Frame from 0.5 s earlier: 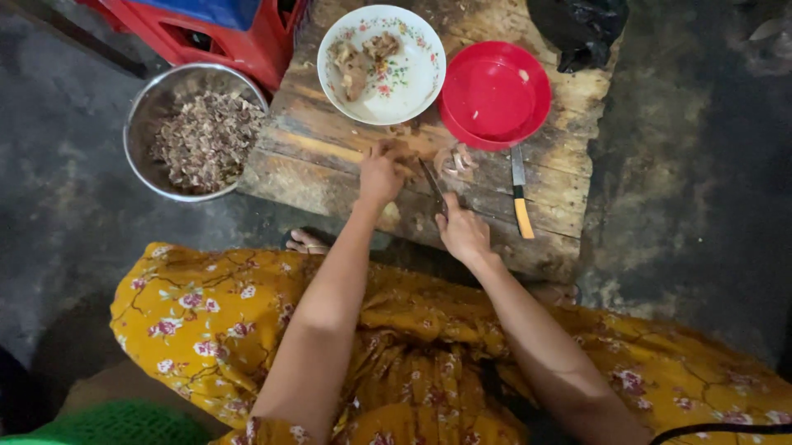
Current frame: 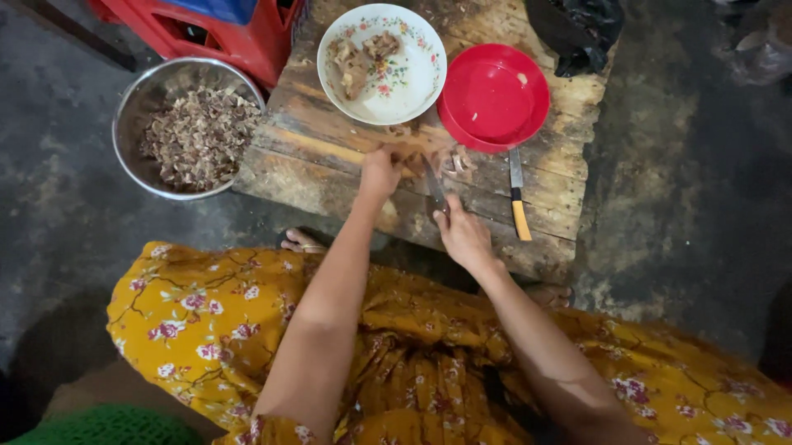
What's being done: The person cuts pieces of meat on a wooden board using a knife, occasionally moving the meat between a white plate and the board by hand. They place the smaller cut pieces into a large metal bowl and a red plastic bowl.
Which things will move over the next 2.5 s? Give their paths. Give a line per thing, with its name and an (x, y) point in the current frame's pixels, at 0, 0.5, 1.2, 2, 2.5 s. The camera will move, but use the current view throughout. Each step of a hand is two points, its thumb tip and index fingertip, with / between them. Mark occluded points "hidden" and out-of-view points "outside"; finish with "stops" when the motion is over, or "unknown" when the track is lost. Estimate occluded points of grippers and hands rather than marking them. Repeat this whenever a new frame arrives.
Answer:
dark-bladed kitchen knife: (437, 189) (433, 181) (465, 186) (460, 191) (443, 190)
small piece of meat: (400, 156) (413, 149) (439, 151) (430, 157) (427, 165)
left hand: (398, 162)/(399, 149) (411, 163)/(414, 141) (436, 160)/(427, 142) (423, 162)/(427, 154) (421, 169)/(424, 165)
right hand: (438, 214)/(449, 198) (436, 207)/(447, 193) (464, 205)/(475, 196) (460, 216)/(471, 203) (443, 214)/(453, 200)

